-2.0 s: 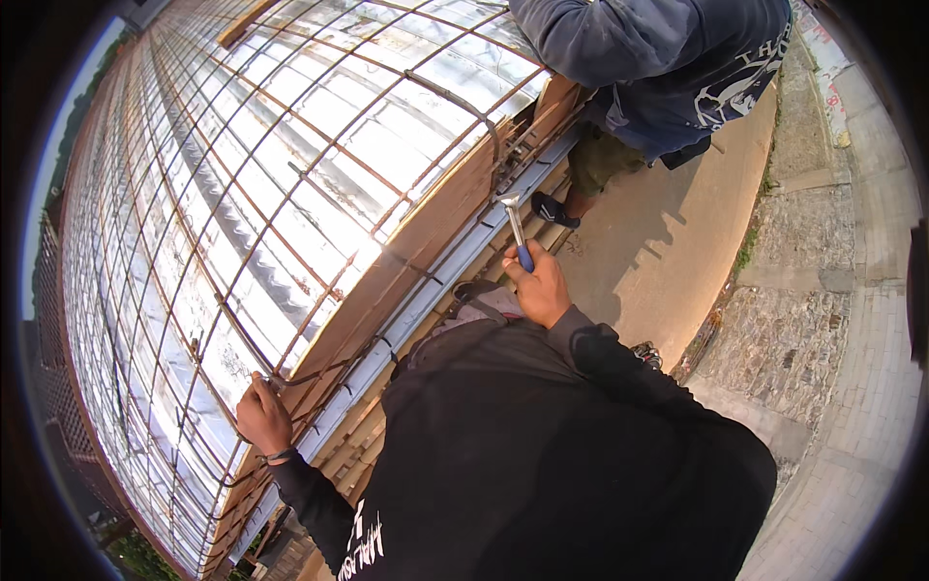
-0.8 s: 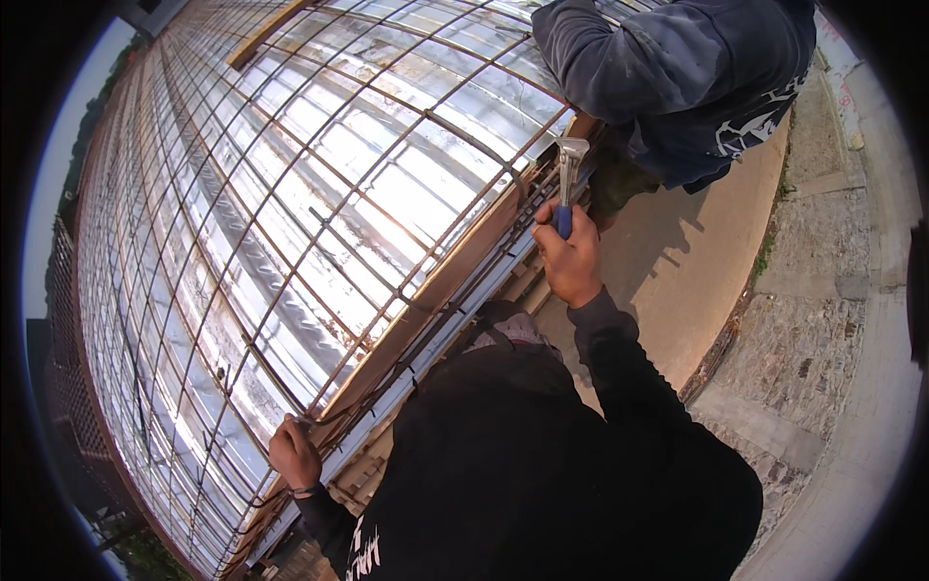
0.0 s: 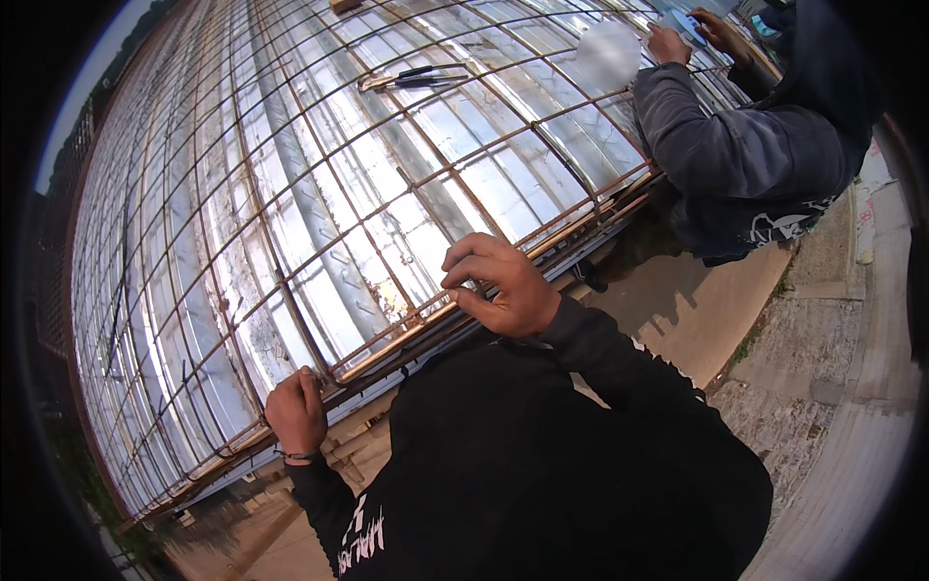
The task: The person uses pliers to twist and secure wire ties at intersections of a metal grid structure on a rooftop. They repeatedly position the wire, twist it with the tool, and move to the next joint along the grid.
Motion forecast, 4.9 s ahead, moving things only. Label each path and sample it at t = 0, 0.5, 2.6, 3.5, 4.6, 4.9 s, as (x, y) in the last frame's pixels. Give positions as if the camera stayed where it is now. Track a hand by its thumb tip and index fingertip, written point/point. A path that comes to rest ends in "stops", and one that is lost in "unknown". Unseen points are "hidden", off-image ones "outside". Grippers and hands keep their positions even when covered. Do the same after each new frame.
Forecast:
left hand: (304, 367)/(313, 386) (261, 372)/(251, 361) unknown
right hand: (462, 290)/(454, 283) (498, 193)/(502, 177) (591, 115)/(543, 134) (517, 68)/(535, 74) (636, 171)/(625, 182) (543, 155)/(546, 164)

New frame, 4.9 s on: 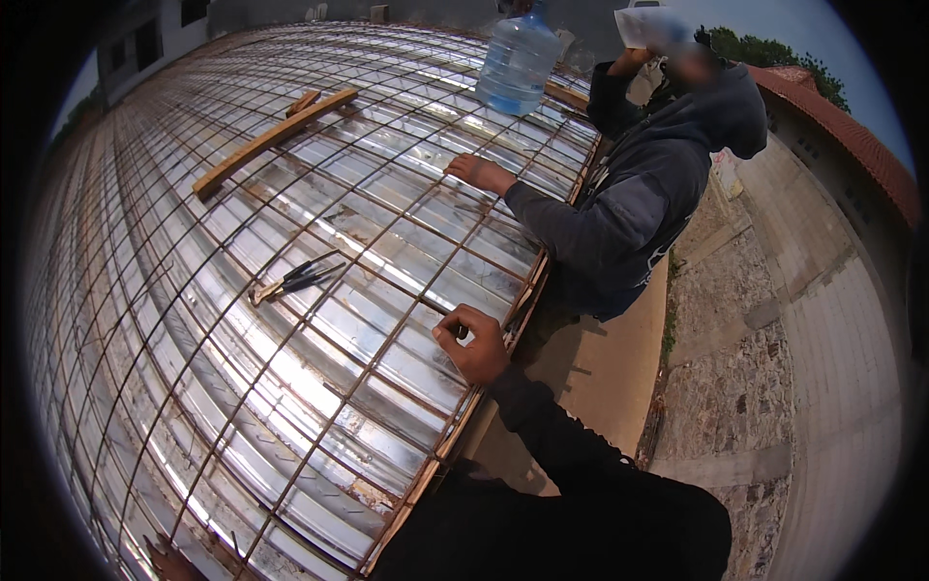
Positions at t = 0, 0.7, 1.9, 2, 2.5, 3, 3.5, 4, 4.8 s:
left hand: (172, 543)/(147, 535) (132, 494)/(120, 497) (142, 482)/(124, 476) (141, 473)/(121, 461) (270, 438)/(229, 386) (300, 523)/(266, 469) outside outside outside/(410, 580)
right hand: (445, 326)/(449, 331) (436, 335)/(442, 336) (455, 296)/(459, 293) (467, 291)/(472, 287) (432, 283)/(462, 244) (466, 268)/(462, 253) (523, 456)/(530, 465) unknown

